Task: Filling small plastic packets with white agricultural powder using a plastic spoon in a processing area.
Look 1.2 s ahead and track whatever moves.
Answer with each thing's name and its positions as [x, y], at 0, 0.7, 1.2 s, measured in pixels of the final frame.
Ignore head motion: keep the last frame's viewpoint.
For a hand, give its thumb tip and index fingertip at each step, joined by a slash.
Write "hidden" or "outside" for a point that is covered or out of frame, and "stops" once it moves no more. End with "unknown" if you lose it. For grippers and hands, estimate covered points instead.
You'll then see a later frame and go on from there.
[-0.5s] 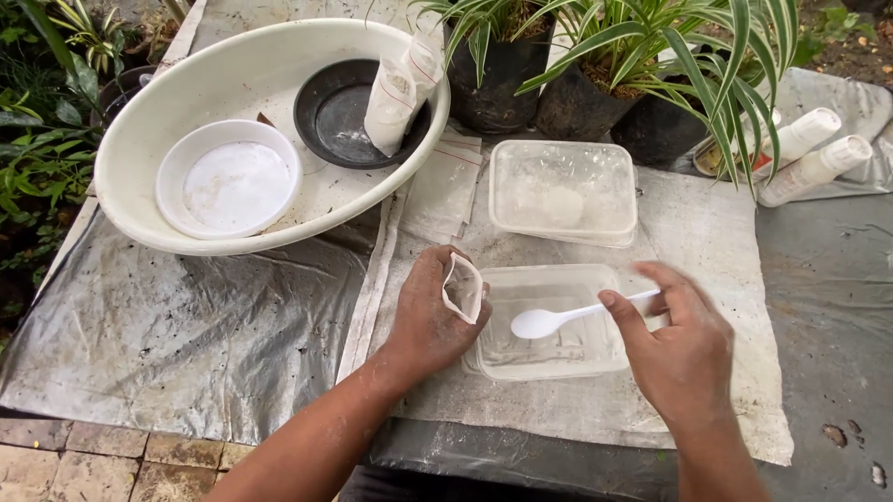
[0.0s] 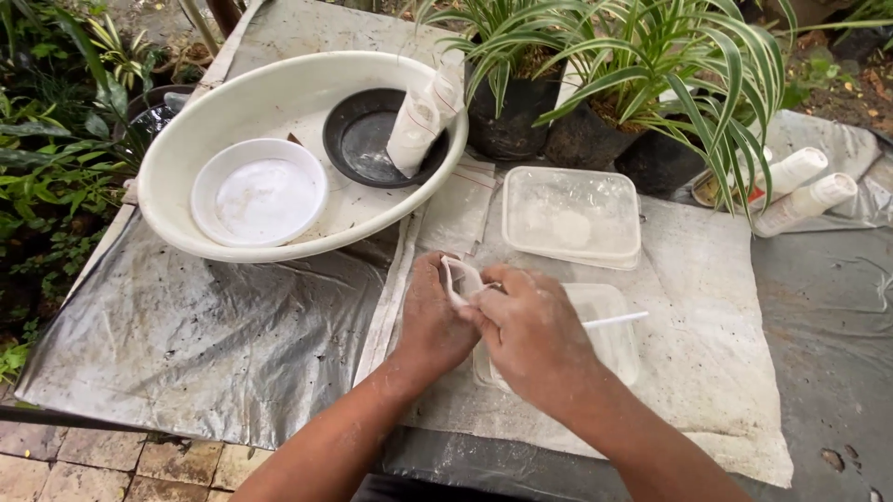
small zip plastic packet of white powder: [462, 284] [471, 243] [413, 163]
left hand: [488, 298]/[451, 264] [488, 284]/[472, 251] [458, 254]/[442, 236]
right hand: [457, 310]/[470, 303] [499, 220]/[498, 227] [447, 129]/[453, 141]

